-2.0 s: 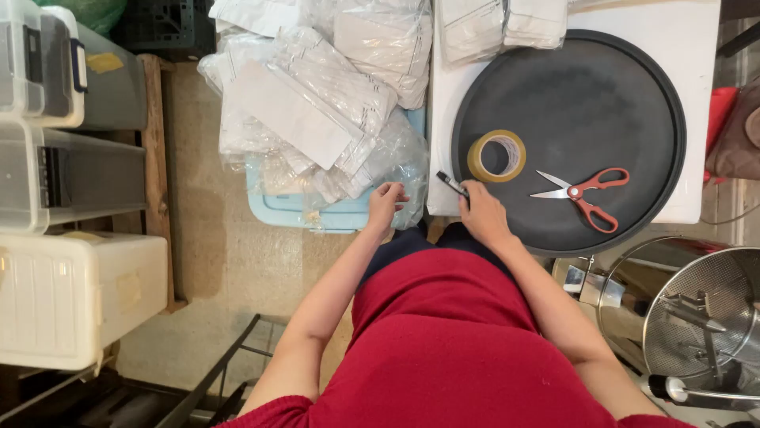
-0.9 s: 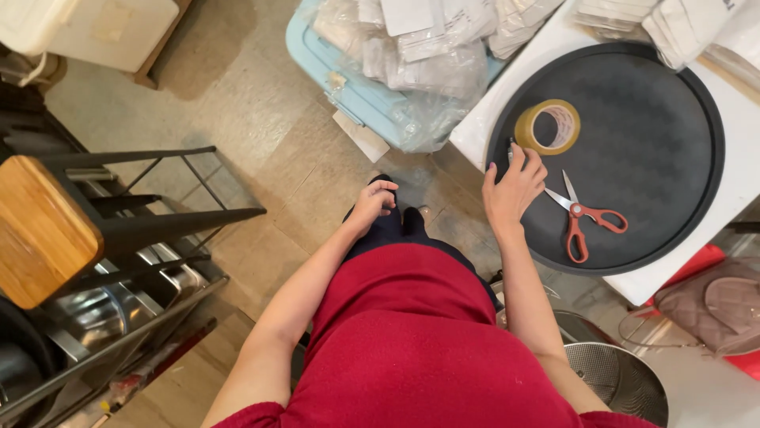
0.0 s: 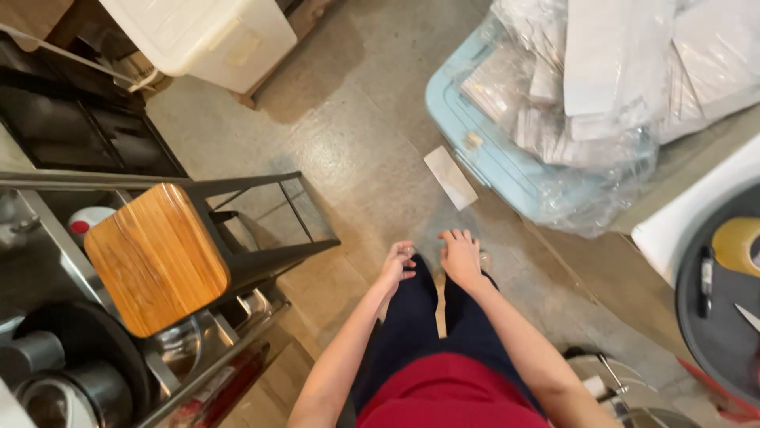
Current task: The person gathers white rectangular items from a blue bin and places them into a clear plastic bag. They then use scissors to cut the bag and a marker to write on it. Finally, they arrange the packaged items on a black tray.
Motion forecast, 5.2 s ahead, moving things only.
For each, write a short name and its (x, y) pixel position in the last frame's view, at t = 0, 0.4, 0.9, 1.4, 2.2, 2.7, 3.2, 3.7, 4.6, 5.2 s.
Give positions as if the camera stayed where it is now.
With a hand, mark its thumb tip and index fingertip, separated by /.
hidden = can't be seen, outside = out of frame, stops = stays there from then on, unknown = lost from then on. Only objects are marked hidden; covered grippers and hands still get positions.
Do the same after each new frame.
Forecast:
single flat white pouch: (450, 177) (450, 177) (450, 177) (443, 172) (440, 181) (418, 193) (452, 152) (609, 100) (623, 122) (623, 122)
left hand: (409, 255)/(412, 244) (424, 236)/(422, 230) (427, 225)/(429, 226) (432, 224)/(434, 228) (437, 234)/(439, 237) (421, 256)/(422, 256) (419, 243)/(421, 243) (460, 191)/(461, 193) (464, 129)/(464, 130) (415, 34)/(415, 36)
right hand: (445, 249)/(439, 240) (438, 225)/(432, 222) (438, 202)/(454, 186) (444, 195)/(469, 184) (445, 199)/(467, 189) (441, 219)/(438, 209) (469, 194)/(466, 194) (588, 124)/(587, 128) (584, 152)/(599, 169) (451, 55)/(455, 45)

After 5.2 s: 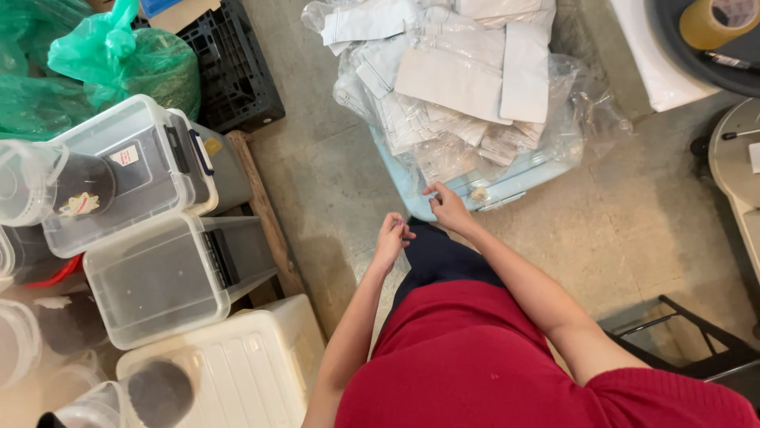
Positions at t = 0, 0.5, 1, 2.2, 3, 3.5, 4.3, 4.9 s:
thick plastic pack of white pouches: hidden hidden outside outside outside outside outside (459, 33)
left hand: (400, 220)/(403, 222) (356, 157)/(357, 157) (327, 105)/(331, 107) outside outside outside outside (395, 8)/(389, 11)
right hand: (431, 200)/(424, 194) (395, 121)/(391, 108) (337, 57)/(341, 41) outside outside outside outside (427, 40)/(438, 63)

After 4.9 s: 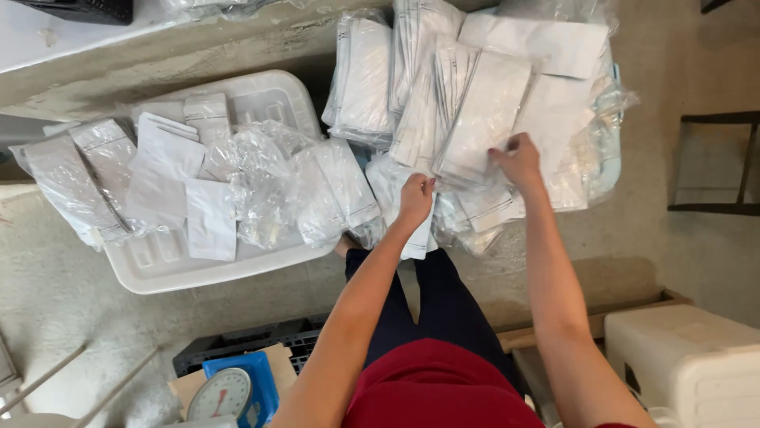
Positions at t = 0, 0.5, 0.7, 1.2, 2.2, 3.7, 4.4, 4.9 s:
loose stack of large white pouches: (178, 184) (178, 184) (178, 184) (178, 184) (184, 173) (214, 181) (396, 94) (398, 90)
left hand: (431, 178)/(428, 186) (424, 200)/(421, 193) (395, 210)/(396, 208) (250, 231)/(244, 226) (167, 168)/(157, 174) (206, 204)/(199, 190) (337, 218)/(338, 221) (289, 222)/(291, 226)
right hand: (488, 150)/(510, 141) (483, 175)/(497, 155) (425, 197)/(431, 176) (291, 231)/(285, 220) (221, 166)/(227, 167) (215, 188)/(241, 165) (403, 100)/(427, 86) (407, 104)/(424, 70)

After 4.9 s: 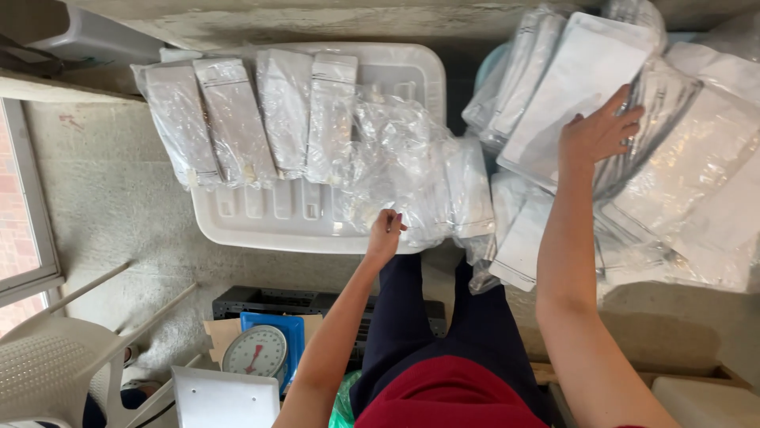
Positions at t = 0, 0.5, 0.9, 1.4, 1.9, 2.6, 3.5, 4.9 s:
loose stack of large white pouches: (574, 101) (553, 99) stops
plastic pack of narrow white pouches: (306, 115) (306, 115) (315, 119) (288, 110) (285, 125) (403, 161) (699, 209) hidden
taped plastic pack of white pouches: (208, 122) (208, 122) (206, 125) (203, 120) (205, 133) (219, 171) (645, 138) (614, 125)
left hand: (399, 215)/(398, 219) (243, 166)/(240, 185) (216, 152)/(229, 167) (209, 151)/(224, 153) (212, 175)/(229, 175) (205, 245)/(208, 225) (624, 179)/(615, 172) (254, 161)/(259, 174)
right hand: (582, 121)/(627, 90) (306, 155)/(306, 146) (330, 131)/(353, 130) (286, 128)/(308, 120) (291, 132)/(305, 132) (415, 193)/(416, 181) (702, 199)/(690, 210) (338, 233)/(339, 223)

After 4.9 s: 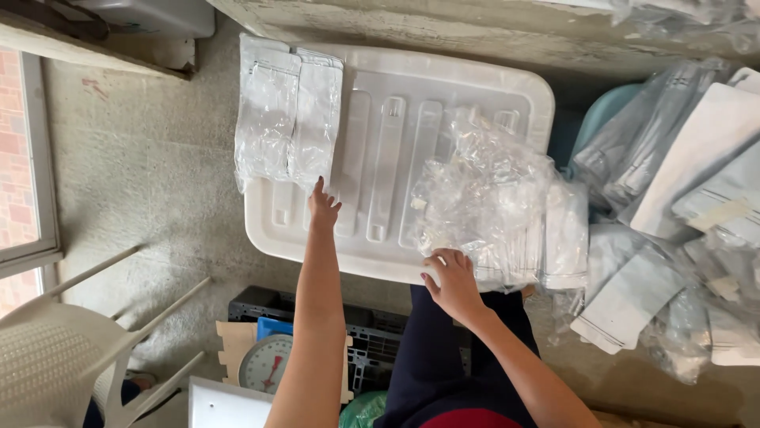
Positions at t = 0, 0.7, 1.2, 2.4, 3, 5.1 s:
thin clear bag of white pouches: (289, 113) (284, 117) (282, 155) outside outside outside
left hand: (321, 175)/(318, 186) (302, 183)/(309, 188) (258, 163)/(255, 169) outside outside unknown
right hand: (423, 276)/(425, 265) (444, 279)/(446, 269) (506, 325)/(504, 315) outside outside unknown

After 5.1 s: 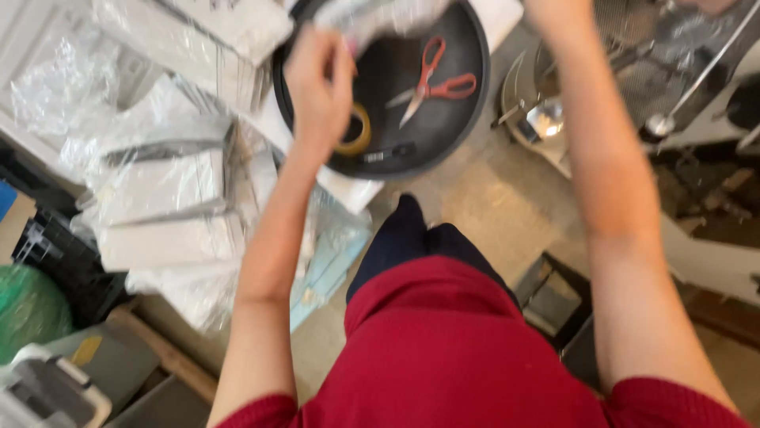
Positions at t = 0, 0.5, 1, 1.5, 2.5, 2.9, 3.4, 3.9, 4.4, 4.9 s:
thin clear bag of white pouches: (380, 14) (405, 33) (407, 16) (403, 32) (407, 42) (414, 46) (417, 52) (417, 52) (417, 52) (414, 46)
red-handled scissors: (425, 88) (425, 99) (425, 110) (436, 107) (455, 119) (504, 113) (483, 112) (480, 124) (446, 112) (434, 89)
left hand: (342, 54)/(344, 73) (394, 82)/(400, 98) (384, 49)/(392, 64) (384, 83)/(394, 94) (387, 110)/(396, 120) (380, 98)/(391, 104) (510, 134)/(466, 106) (487, 115)/(490, 118) (422, 151)/(410, 148) (405, 135)/(410, 132)
right hand: outside/(513, 1) (499, 92)/(492, 88) (440, 108)/(447, 105) (447, 100)/(444, 85) (476, 124)/(460, 116) (541, 105)/(501, 112) (525, 112)/(491, 113) (499, 137)/(495, 110) (463, 128)/(461, 102) (457, 110)/(457, 91)

